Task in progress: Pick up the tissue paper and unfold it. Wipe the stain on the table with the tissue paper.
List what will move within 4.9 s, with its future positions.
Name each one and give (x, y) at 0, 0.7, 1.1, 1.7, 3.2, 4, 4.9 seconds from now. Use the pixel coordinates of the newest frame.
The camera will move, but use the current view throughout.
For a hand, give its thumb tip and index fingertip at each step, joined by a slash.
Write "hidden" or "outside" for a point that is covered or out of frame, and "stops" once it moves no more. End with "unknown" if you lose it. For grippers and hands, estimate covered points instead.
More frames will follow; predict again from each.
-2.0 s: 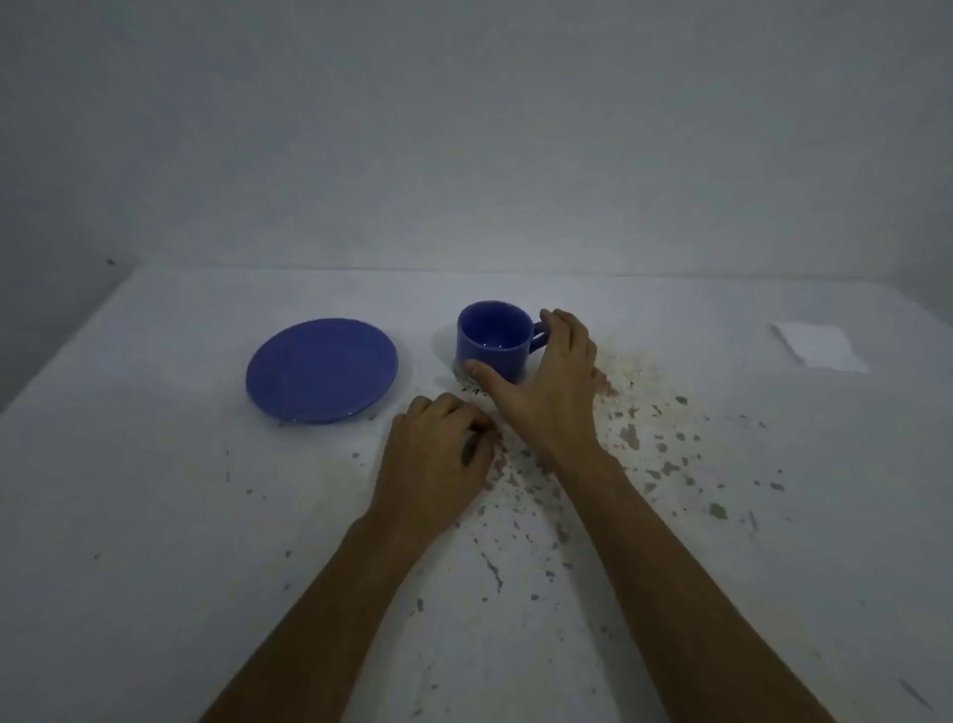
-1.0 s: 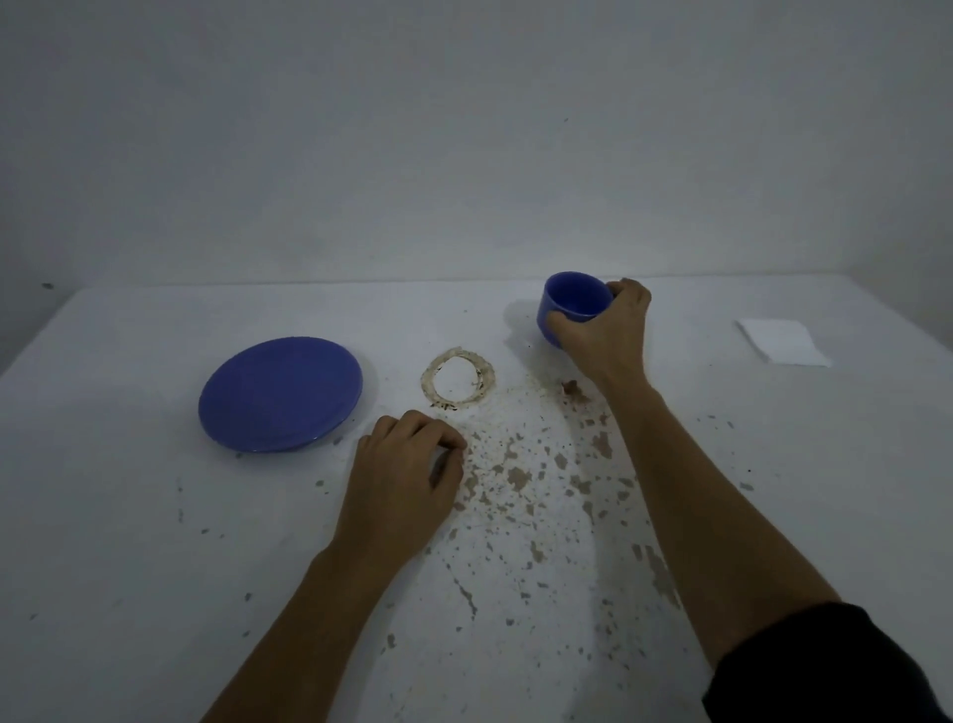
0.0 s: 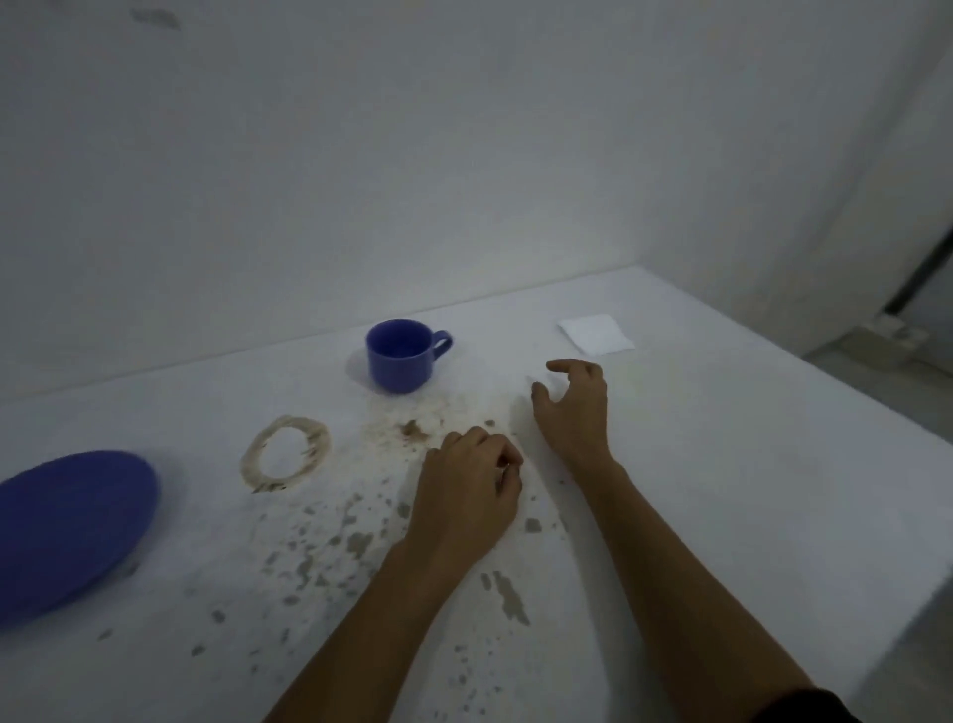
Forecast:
white tissue paper: (596, 334) (580, 329) (502, 364) (274, 501) (305, 559) (372, 418) (357, 460)
left hand: (515, 456)/(515, 453) (538, 462)/(536, 467) (501, 433)/(506, 431) (275, 500)/(284, 499) (246, 510)/(244, 525) (278, 538)/(256, 498) (290, 540)/(280, 511)
right hand: (536, 385)/(548, 366) (595, 344)/(591, 350) (511, 375)/(510, 381) (310, 518)/(294, 516) (323, 464)/(345, 477) (375, 394)/(385, 383) (339, 506)/(307, 463)

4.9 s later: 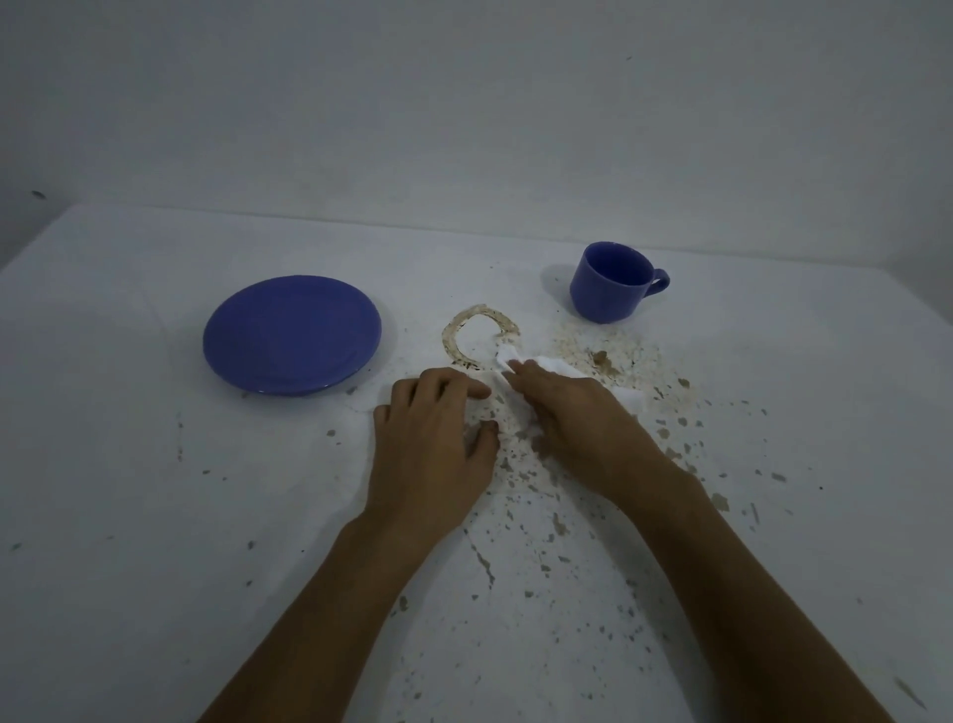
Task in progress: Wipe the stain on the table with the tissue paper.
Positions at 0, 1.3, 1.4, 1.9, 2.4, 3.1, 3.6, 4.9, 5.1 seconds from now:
white tissue paper: (554, 370) (577, 382) (575, 381) (569, 386) (478, 365) (457, 374) (521, 397) (504, 334) (517, 329)
left hand: (489, 419)/(482, 389) (461, 397)/(455, 367) (460, 399)/(455, 369) (458, 399)/(450, 374) (451, 398)/(431, 358) (455, 398)/(430, 356) (451, 399)/(433, 357) stops
right hand: (524, 407)/(506, 355) (513, 383)/(493, 344) (506, 377)/(495, 347) (487, 382)/(462, 348) (498, 397)/(465, 361) (471, 395)/(445, 364) (544, 373)/(537, 360) (511, 341)/(497, 301) (533, 326)/(529, 290)

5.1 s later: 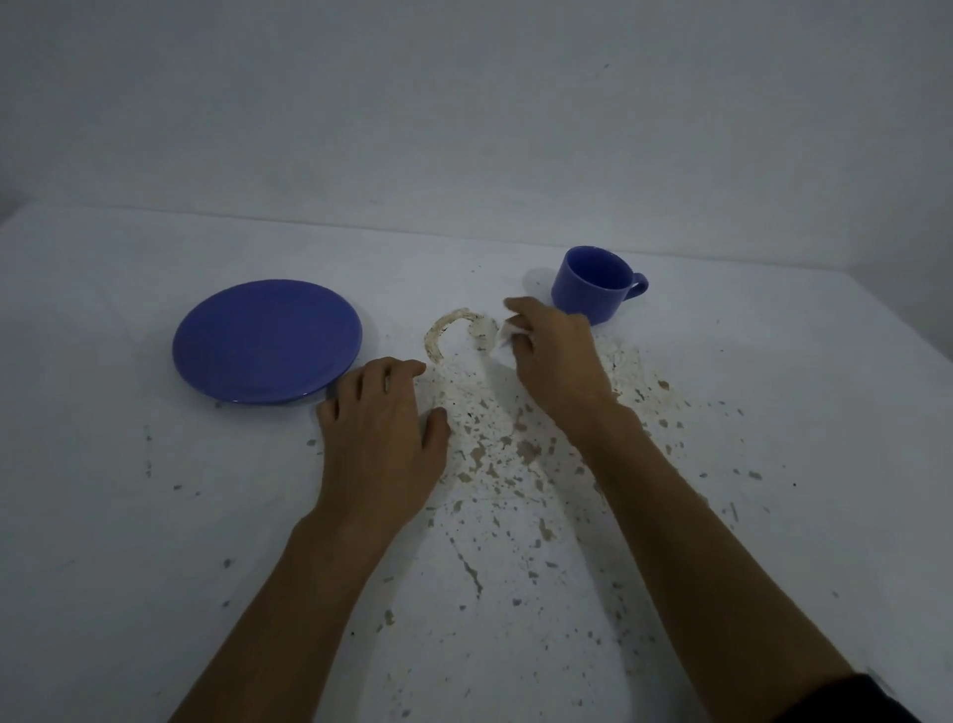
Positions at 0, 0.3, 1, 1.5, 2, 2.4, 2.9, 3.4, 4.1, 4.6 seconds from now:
white tissue paper: (500, 334) (481, 358) (491, 346) (519, 329) (495, 330) (495, 341) (473, 351) (471, 333) (488, 308) (476, 299)
right hand: (516, 330)/(511, 294) (491, 356)/(472, 324) (501, 365)/(490, 316) (528, 331)/(520, 301) (510, 339)/(496, 306) (513, 351)/(497, 314) (480, 347)/(467, 319) (489, 328)/(471, 320) (510, 315)/(497, 285) (490, 300)/(483, 281)

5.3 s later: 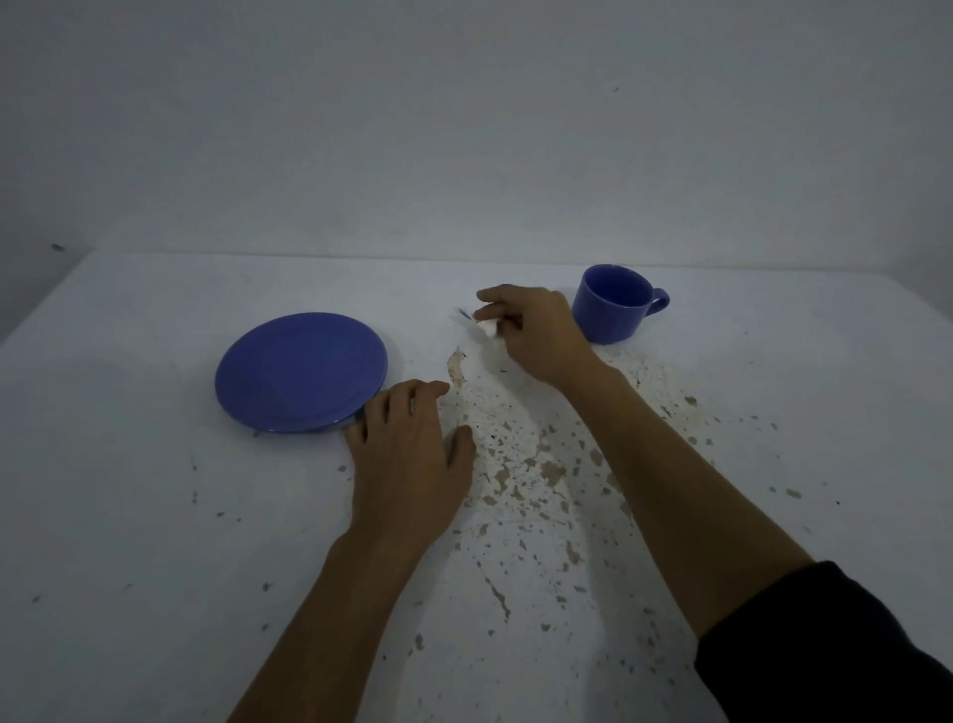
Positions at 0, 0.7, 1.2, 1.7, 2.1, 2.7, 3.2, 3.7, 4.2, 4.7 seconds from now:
white tissue paper: (479, 322) (484, 346) (497, 346) (496, 346) (461, 393) (484, 358) (501, 360) (492, 364) (447, 388) (455, 385)
left hand: (464, 423)/(444, 384) (460, 423)/(441, 381) (461, 423)/(442, 380) (462, 420)/(417, 354) (462, 420)/(409, 350) (462, 418)/(408, 347) (462, 418)/(410, 349) (461, 418)/(416, 353) (463, 419)/(406, 347) (468, 417)/(404, 347)
right hand: (505, 320)/(484, 297) (507, 337)/(487, 311) (512, 347)/(491, 317) (510, 344)/(496, 323) (489, 373)/(454, 349) (496, 361)/(476, 330) (518, 375)/(494, 316) (499, 357)/(488, 340) (445, 386)/(449, 387) (462, 377)/(465, 375)

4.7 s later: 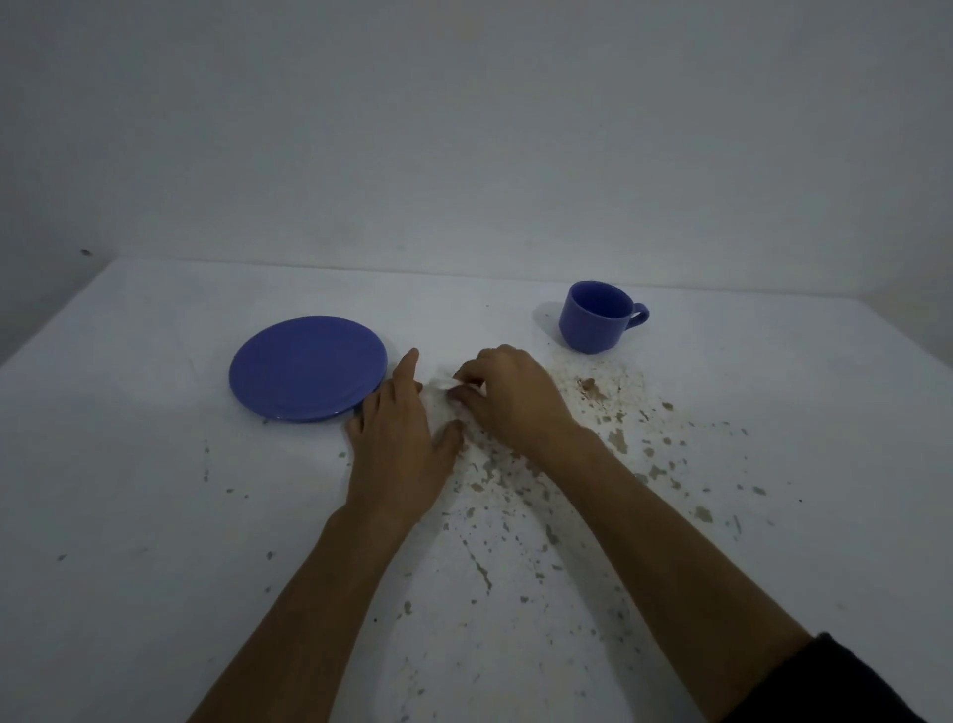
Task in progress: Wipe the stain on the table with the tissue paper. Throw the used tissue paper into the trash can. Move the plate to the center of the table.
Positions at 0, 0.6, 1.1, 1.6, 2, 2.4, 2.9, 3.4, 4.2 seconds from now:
white tissue paper: (450, 385) (489, 431) (902, 604) outside hidden hidden hidden hidden hidden
blue plate: (308, 367) (308, 367) (308, 367) (308, 367) (308, 367) (308, 367) (308, 367) (308, 367) (343, 366)
left hand: (460, 412)/(404, 347) (442, 433)/(434, 384) (858, 681)/(877, 650) outside outside outside (645, 601)/(653, 590) (366, 508)/(377, 501) (305, 403)/(288, 369)
right hand: (456, 378)/(460, 377) (495, 432)/(494, 434) (907, 601)/(888, 628) outside outside outside (735, 527)/(723, 531) (402, 490)/(395, 476) (390, 510)/(383, 461)

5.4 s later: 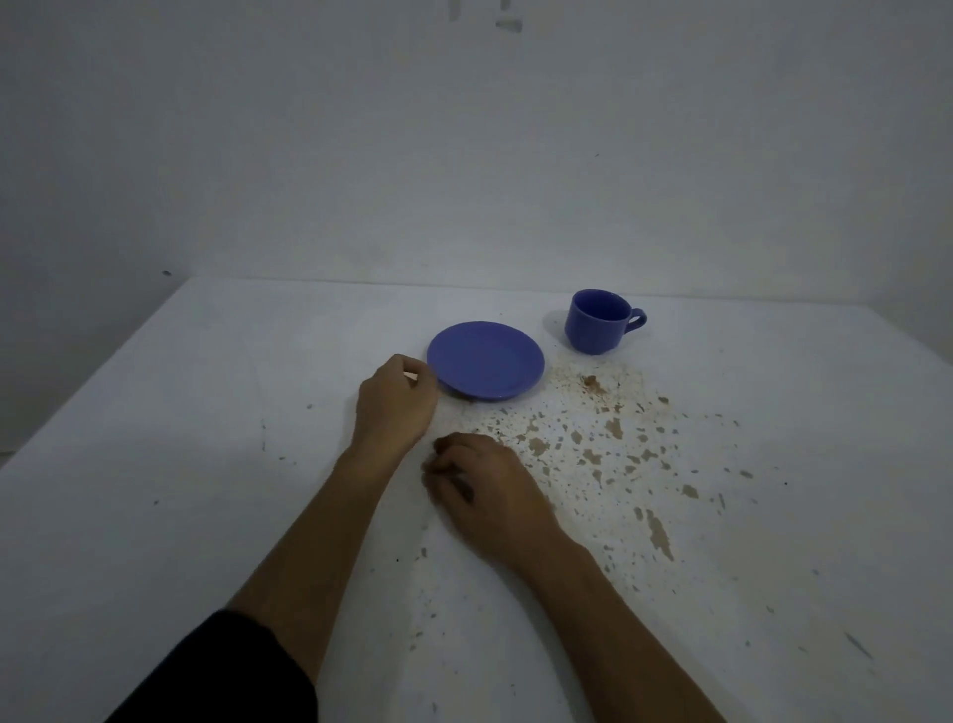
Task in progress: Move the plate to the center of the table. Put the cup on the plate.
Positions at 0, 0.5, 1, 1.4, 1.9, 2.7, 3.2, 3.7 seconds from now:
blue cup: (597, 321) (597, 321) (597, 321) (599, 319) (601, 325) (579, 319) (491, 337) (491, 340)
left hand: (428, 368)/(425, 373) (488, 464)/(490, 452) stops
right hand: (432, 474)/(429, 470) (554, 391)/(550, 405) (564, 322)/(629, 304) (565, 326)/(632, 304) (575, 329)/(643, 304) (626, 328)/(622, 320) (540, 334)/(530, 330) (539, 332)/(524, 329)

